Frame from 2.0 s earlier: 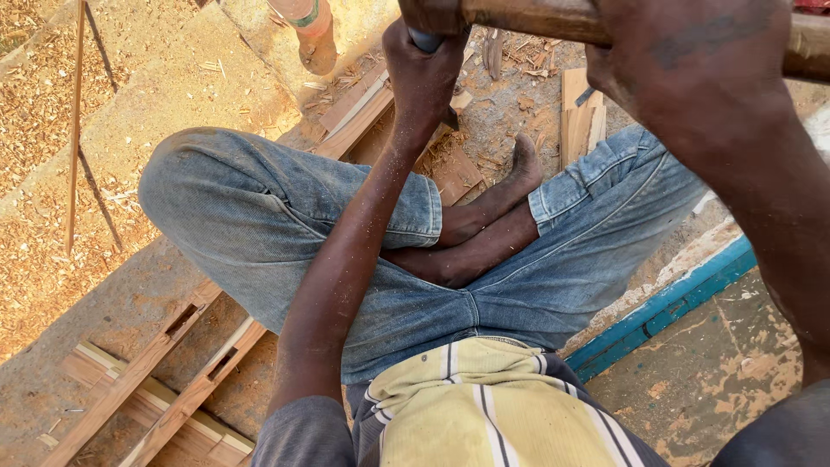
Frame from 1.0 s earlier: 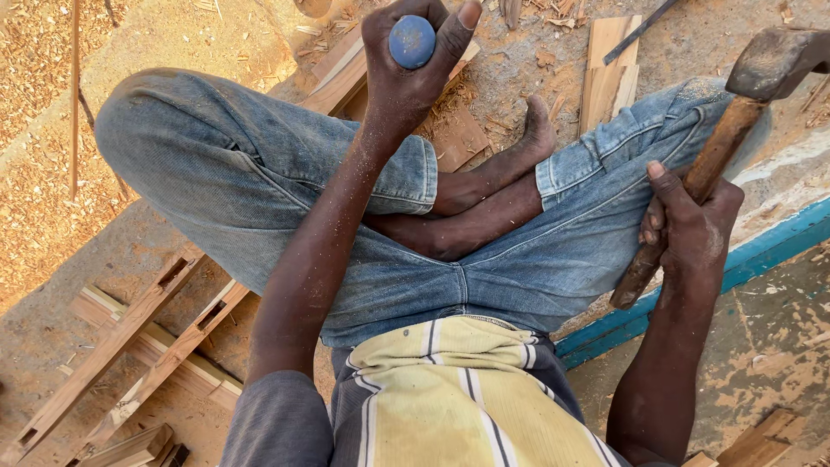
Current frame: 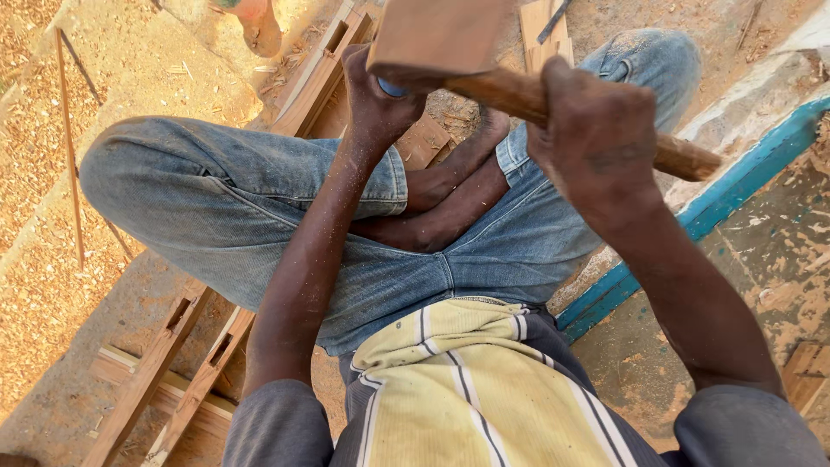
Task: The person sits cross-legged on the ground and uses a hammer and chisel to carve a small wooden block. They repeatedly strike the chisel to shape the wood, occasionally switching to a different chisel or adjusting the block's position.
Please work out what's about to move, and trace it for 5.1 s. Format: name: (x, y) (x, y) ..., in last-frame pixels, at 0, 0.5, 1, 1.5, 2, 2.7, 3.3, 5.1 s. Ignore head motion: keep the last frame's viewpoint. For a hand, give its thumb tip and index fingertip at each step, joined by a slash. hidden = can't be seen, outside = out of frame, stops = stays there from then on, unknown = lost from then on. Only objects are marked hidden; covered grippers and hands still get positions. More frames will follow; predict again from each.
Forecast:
wooden-handled adze hammer: (499, 88) (463, 92) (609, 112) (640, 109) (621, 84) outside (526, 41) (648, 141)
blue-handled wide chisel: (392, 88) (363, 75) (328, 58) (353, 78) (378, 64) (406, 59) (406, 58) (370, 67)
left hand: (432, 58)/(405, 63) (434, 56)/(417, 63) (367, 9)/(351, 61) (392, 27)/(376, 79) (418, 23)/(402, 70) (441, 26)/(423, 59) (440, 37)/(416, 44) (419, 24)/(404, 62)
right hand: (532, 101)/(554, 96) (491, 113)/(515, 97) (571, 145)/(591, 166) (596, 142)/(606, 154) (562, 116)/(576, 127) (515, 43)/(544, 44) (548, 80)/(560, 69) (620, 174)/(622, 198)

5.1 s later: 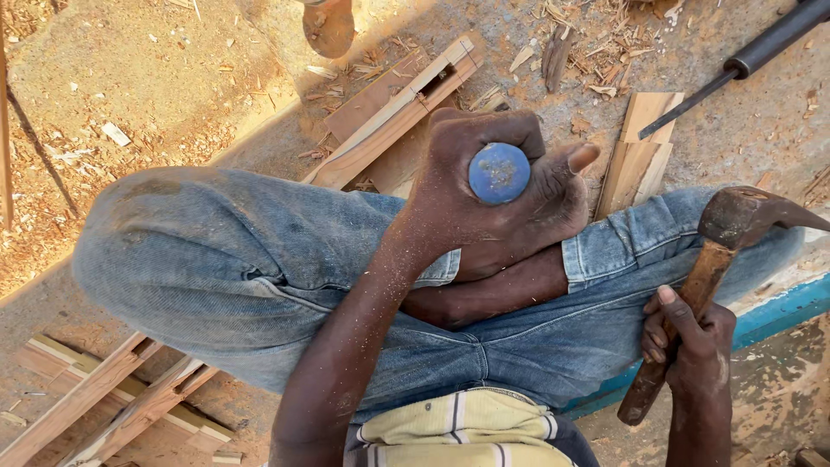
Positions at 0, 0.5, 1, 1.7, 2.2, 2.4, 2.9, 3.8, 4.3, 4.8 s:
wooden-handled adze hammer: (707, 272) hidden hidden (704, 165) (822, 159) outside (655, 187) (648, 178) (713, 278) (739, 257)
blue-handled wide chisel: (498, 174) (500, 136) (501, 95) (492, 136) (545, 149) (564, 148) (542, 159) (543, 122) (534, 162) (563, 214)
right hand: (669, 295)/(658, 313) (536, 120)/(535, 141) unknown

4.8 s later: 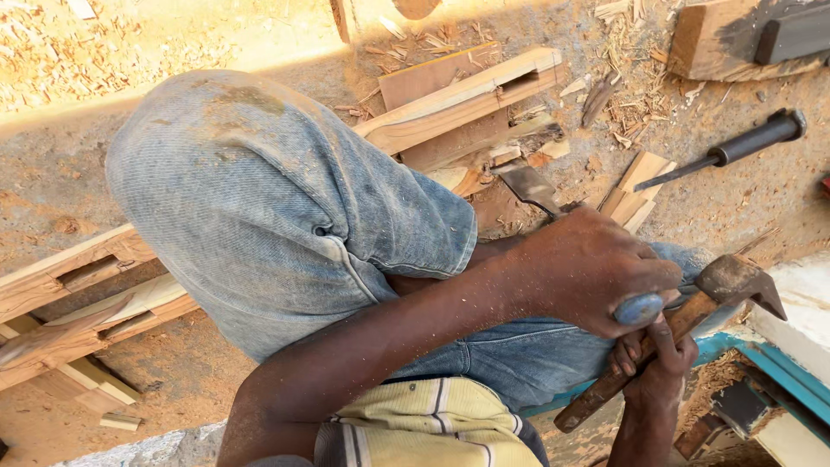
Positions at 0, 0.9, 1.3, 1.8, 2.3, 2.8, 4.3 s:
wooden-handled adze hammer: (687, 315) (681, 321) (676, 325) (669, 232) (633, 227) (649, 222) (629, 157)
blue-handled wide chisel: (584, 246) (634, 145) (620, 147) (585, 190) (565, 176) (550, 180) (522, 201)
left hand: (642, 314)/(664, 284) (722, 185)/(648, 172) (712, 191)/(635, 175) (660, 209)/(644, 170) (614, 193)/(593, 165) (601, 192)/(565, 197) (584, 197)/(531, 212)
right hand: (658, 317)/(643, 318) (646, 313)/(644, 325) (640, 314)/(642, 321) (691, 265)/(723, 271) (620, 250)/(679, 245) (627, 248)/(668, 246) (612, 146)/(609, 160)

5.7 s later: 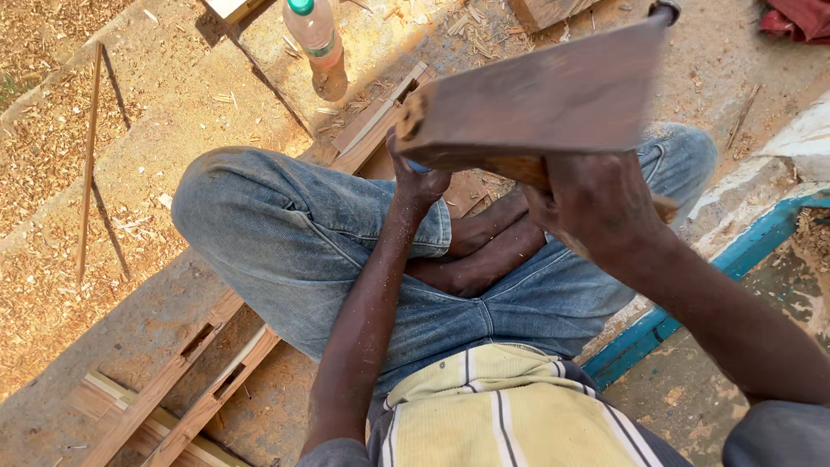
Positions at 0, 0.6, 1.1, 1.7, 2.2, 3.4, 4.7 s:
wooden-handled adze hammer: (532, 143) (523, 136) (522, 129) (510, 143) (618, 215) (531, 148) (488, 199)
blue-handled wide chisel: (416, 166) (437, 140) (431, 128) (446, 134) (417, 121) (466, 143) (493, 16)
black-handled narrow chisel: (625, 62) (625, 62) (625, 62) (625, 62) (625, 62) (625, 62) (647, 43)
left hand: (462, 146)/(441, 137) (462, 130)/(437, 108) (457, 124)/(440, 108) (471, 117)/(459, 120) (466, 102)/(442, 135) (495, 138)/(487, 115) (636, 61)/(622, 21)
right hand: (524, 168)/(533, 143) (546, 156)/(551, 134) (542, 165)/(559, 124) (532, 177)/(547, 133) (584, 233)/(600, 244) (537, 179)/(550, 145) (475, 165)/(475, 167)

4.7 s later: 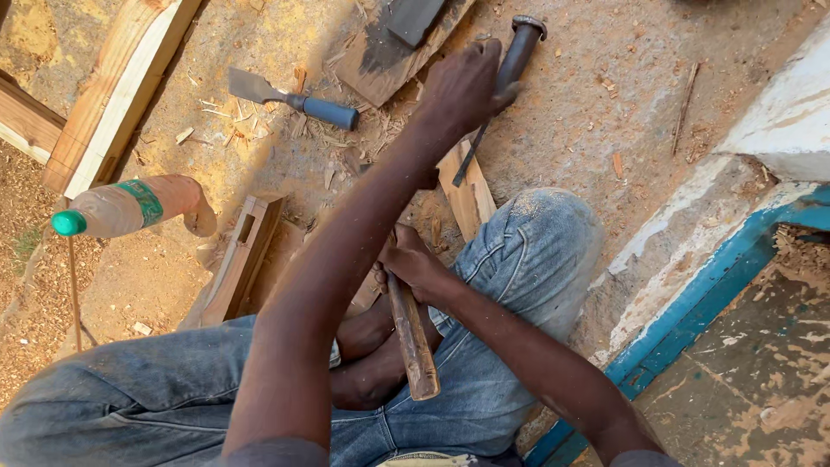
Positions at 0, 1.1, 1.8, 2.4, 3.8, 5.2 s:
wooden-handled adze hammer: (396, 279) (410, 220) (402, 233) (403, 232) (401, 232) (291, 241)
black-handled narrow chisel: (503, 80) (74, 325) (85, 303) (90, 299) (90, 290) (206, 264)
left hand: (518, 86)/(485, 48) (180, 239)/(186, 246) (154, 249)/(168, 263) (149, 243)/(160, 253) (150, 237)/(158, 243) (293, 209)/(281, 203)
right hand: (369, 250)/(376, 245) (391, 230)/(407, 226) (379, 244)/(397, 239) (379, 244)/(397, 237) (378, 244)/(396, 237) (309, 273)/(307, 251)

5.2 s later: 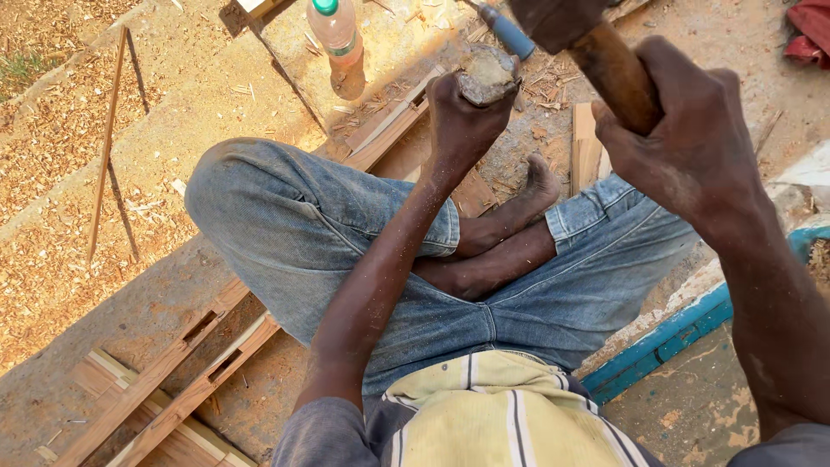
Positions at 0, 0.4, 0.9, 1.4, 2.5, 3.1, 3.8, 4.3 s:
wooden-handled adze hammer: (612, 71) (578, 90) (580, 127) (646, 107) (615, 121) (628, 118) (746, 115) (579, 148)
black-handled narrow chisel: (482, 80) (488, 90) (497, 112) (580, 58) (419, 72) (416, 131) (453, 126) (463, 139)
left hand: (517, 82)/(503, 75) (526, 91)/(516, 80) (529, 113)/(515, 103) (592, 77)/(577, 72) (468, 56)/(425, 47) (473, 117)/(443, 131) (494, 120)/(455, 99) (484, 152)/(456, 112)
right hand: (598, 109)/(627, 82) (606, 131)/(619, 100) (590, 163)/(604, 140) (612, 111)/(617, 114) (599, 127)/(601, 123) (610, 133)/(614, 126) (682, 111)/(711, 97) (573, 178)/(597, 156)

